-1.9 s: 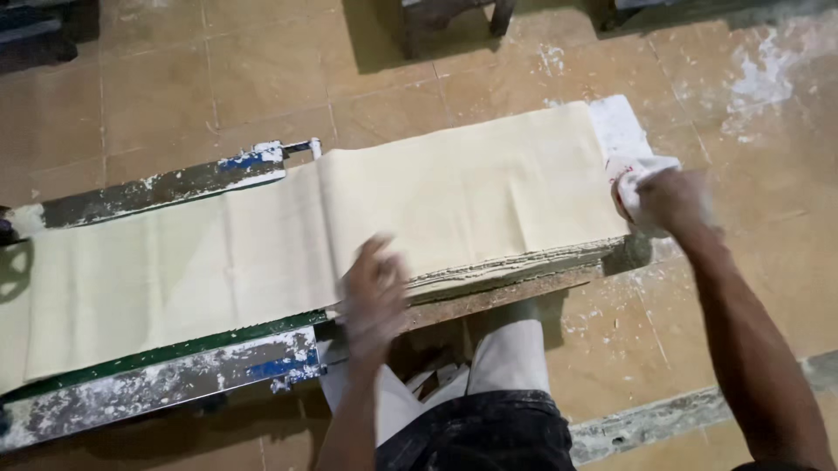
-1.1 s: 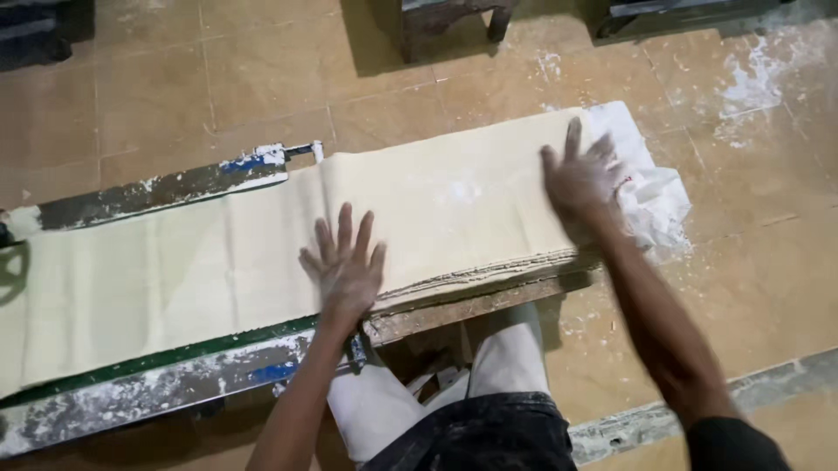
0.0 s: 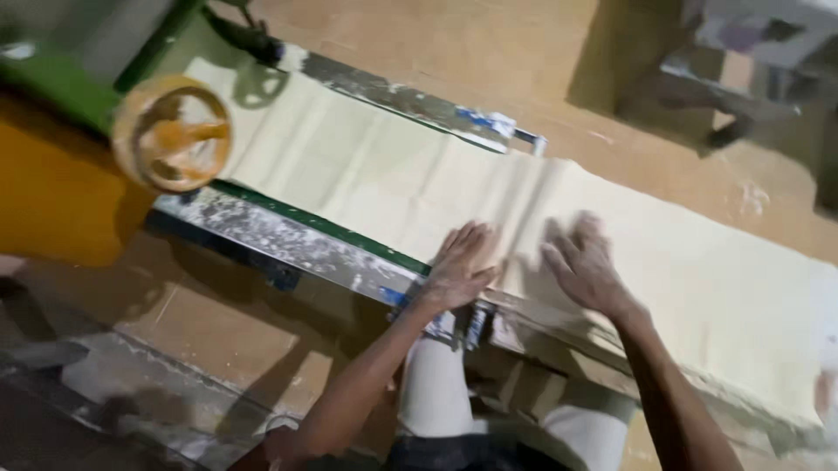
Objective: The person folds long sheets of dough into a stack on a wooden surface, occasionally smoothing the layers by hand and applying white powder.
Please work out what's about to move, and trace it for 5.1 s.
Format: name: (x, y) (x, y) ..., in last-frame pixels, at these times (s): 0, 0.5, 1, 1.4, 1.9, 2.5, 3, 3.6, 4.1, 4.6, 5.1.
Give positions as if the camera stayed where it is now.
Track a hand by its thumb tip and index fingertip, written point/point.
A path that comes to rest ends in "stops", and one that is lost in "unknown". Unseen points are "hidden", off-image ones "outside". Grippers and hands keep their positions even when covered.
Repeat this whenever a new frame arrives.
long pale dough sheet: (484, 216) (452, 201) (392, 158) (439, 151) (476, 208) (479, 218) (509, 223) (528, 230) stops
left hand: (503, 280)/(493, 238) (384, 239)/(404, 233) (411, 247)/(394, 223) (416, 260)/(410, 254) (464, 299)/(442, 289) (495, 321)/(480, 309) (525, 322)/(514, 347) (521, 296)/(510, 343) (678, 322)/(681, 281) (637, 368)/(635, 329) (621, 298)/(633, 261)
right hand: (545, 257)/(553, 235) (238, 153)/(239, 130) (408, 160)/(445, 148) (518, 172)/(530, 161) (672, 279)/(673, 278) (791, 323)/(781, 357) (817, 324)/(807, 350) outside (795, 353)/(836, 333) (810, 420)/(805, 423) (630, 301)/(642, 265)

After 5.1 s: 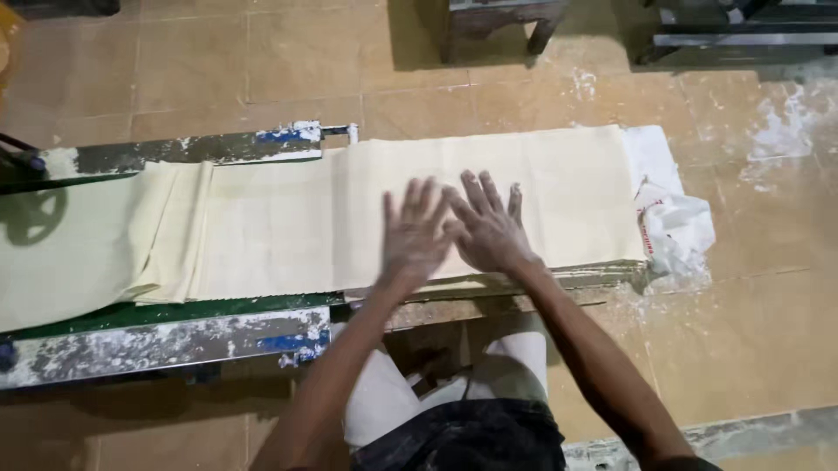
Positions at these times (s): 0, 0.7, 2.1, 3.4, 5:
long pale dough sheet: (340, 220) (322, 223) (314, 220) (320, 229) (333, 219)
left hand: (449, 235)/(443, 199) (211, 245)/(168, 245) (220, 316)/(224, 320) (365, 323)/(348, 331) (450, 257)/(435, 214)
right hand: (469, 230)/(465, 194) (493, 197)/(504, 163) (35, 288)/(48, 281) (555, 182)/(566, 190) (570, 231)/(585, 190)

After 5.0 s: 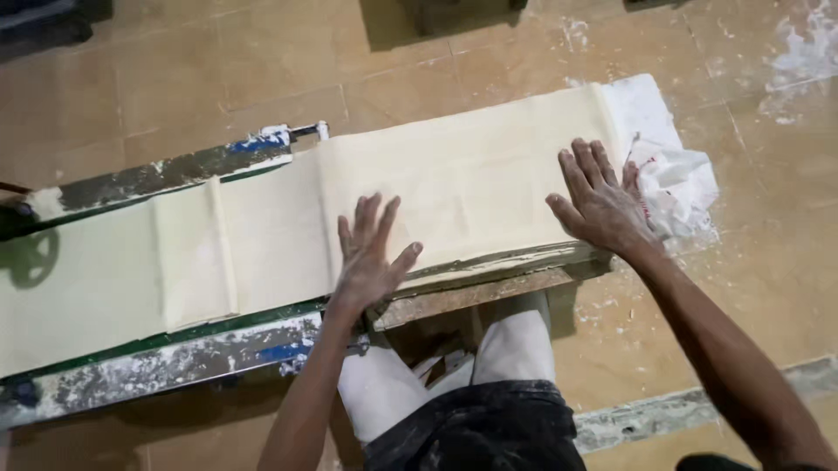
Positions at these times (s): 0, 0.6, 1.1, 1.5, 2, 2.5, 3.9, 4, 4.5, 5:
long pale dough sheet: (321, 222) (321, 222) (321, 222) (321, 222) (301, 231) (284, 238) (198, 253) (195, 255) (188, 265) (237, 250)
left hand: (417, 254)/(396, 211) (462, 229)/(441, 197) (450, 279)/(457, 250) (350, 233)/(314, 200) (187, 277)/(158, 275) (255, 251)/(211, 235) (243, 324)/(227, 307) (237, 327)/(224, 310) (266, 327)/(269, 320) (335, 319)/(336, 318)
right hand: (540, 207)/(553, 161) (522, 223)/(534, 187) (638, 188)/(648, 192) (531, 221)/(529, 213) (414, 198)/(421, 158) (380, 234)/(383, 190) (252, 227)/(270, 231) (202, 225)/(235, 237) (279, 228)/(286, 210) (450, 150)/(465, 172)

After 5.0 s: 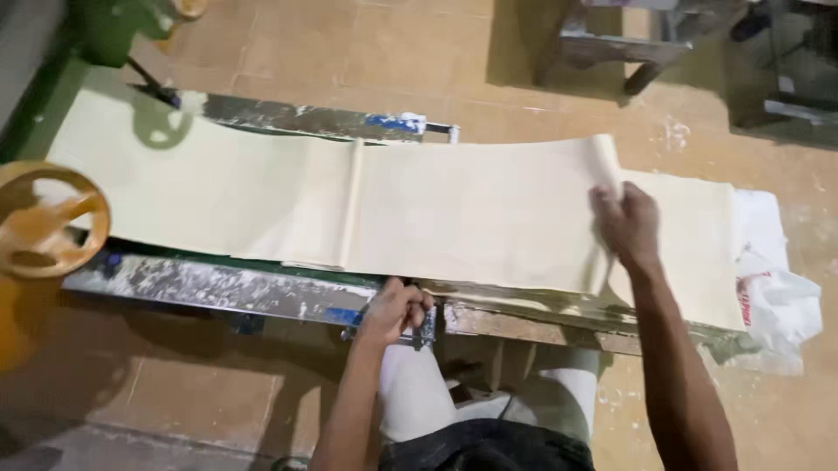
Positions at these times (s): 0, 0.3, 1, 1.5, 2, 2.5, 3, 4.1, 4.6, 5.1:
long pale dough sheet: (367, 207) (401, 207) (438, 206) (459, 212) (488, 215) (456, 220) (476, 220) (427, 219) stops
left hand: (426, 303)/(424, 304) (457, 312)/(432, 293) (467, 315)/(461, 310) (487, 320)/(481, 319) (471, 174)/(478, 149) (533, 259)/(528, 236) (694, 276)/(691, 280) (591, 318)/(594, 283) (577, 324)/(612, 275) (580, 321)/(600, 279)
right hand: (601, 194)/(605, 218) (678, 212)/(681, 241) (713, 206)/(732, 215) (724, 244)/(747, 228) (701, 234)/(725, 205) (728, 286)/(737, 295) (710, 300)/(772, 258) (737, 279)/(742, 273) (713, 246)/(742, 199) (764, 137)/(753, 171)

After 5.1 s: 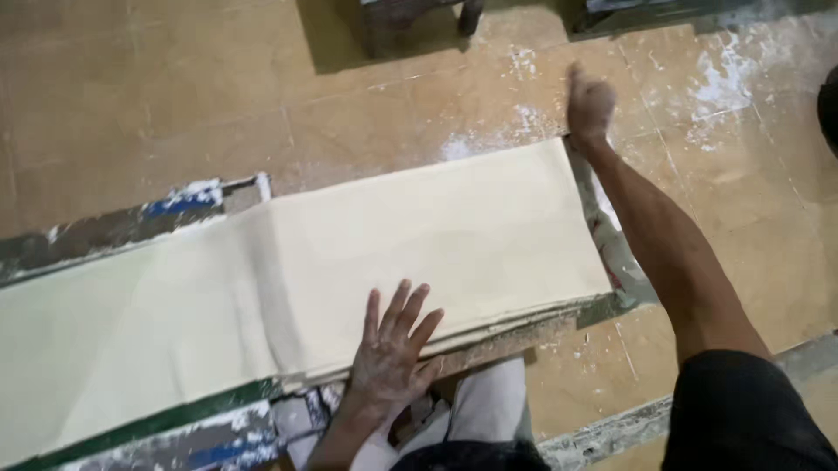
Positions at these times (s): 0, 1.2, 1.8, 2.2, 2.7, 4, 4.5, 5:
long pale dough sheet: (301, 288) (301, 288) (301, 288) (301, 288) (301, 288) (200, 267) (161, 310) (172, 296)
left hand: (442, 365)/(442, 317) (336, 280)/(303, 247) (398, 325)/(374, 284) (306, 303)/(261, 274) (164, 404)/(122, 377) (91, 445)/(63, 440) (120, 421)/(88, 408) (191, 425)/(146, 406)
right hand: (564, 73)/(568, 109) (383, 287)/(380, 244) (422, 292)/(431, 242) (502, 217)/(532, 181) (453, 227)/(479, 187) outside (20, 456)/outside (94, 365)/(138, 354)

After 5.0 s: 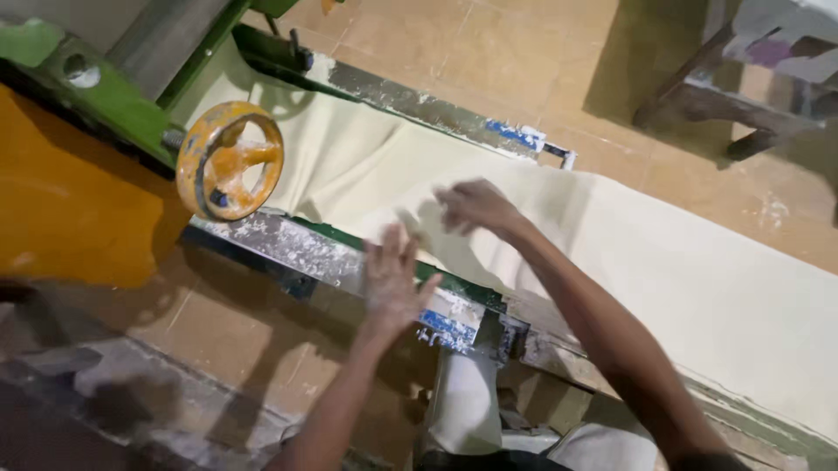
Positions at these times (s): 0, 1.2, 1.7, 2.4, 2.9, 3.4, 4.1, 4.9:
long pale dough sheet: (452, 196) (500, 233) (511, 232) (516, 231) (531, 230) (538, 242) stops
left hand: (441, 287)/(417, 252) (483, 319)/(463, 328) (515, 300)/(509, 338) (515, 281)/(524, 325) (537, 318)/(520, 317) (600, 350)/(603, 339) (597, 341)/(599, 329) (686, 325)/(703, 285)
right hand: (436, 202)/(444, 215) (751, 300)/(760, 326) outside outside (829, 346)/outside outside outside (730, 311)/(748, 288)

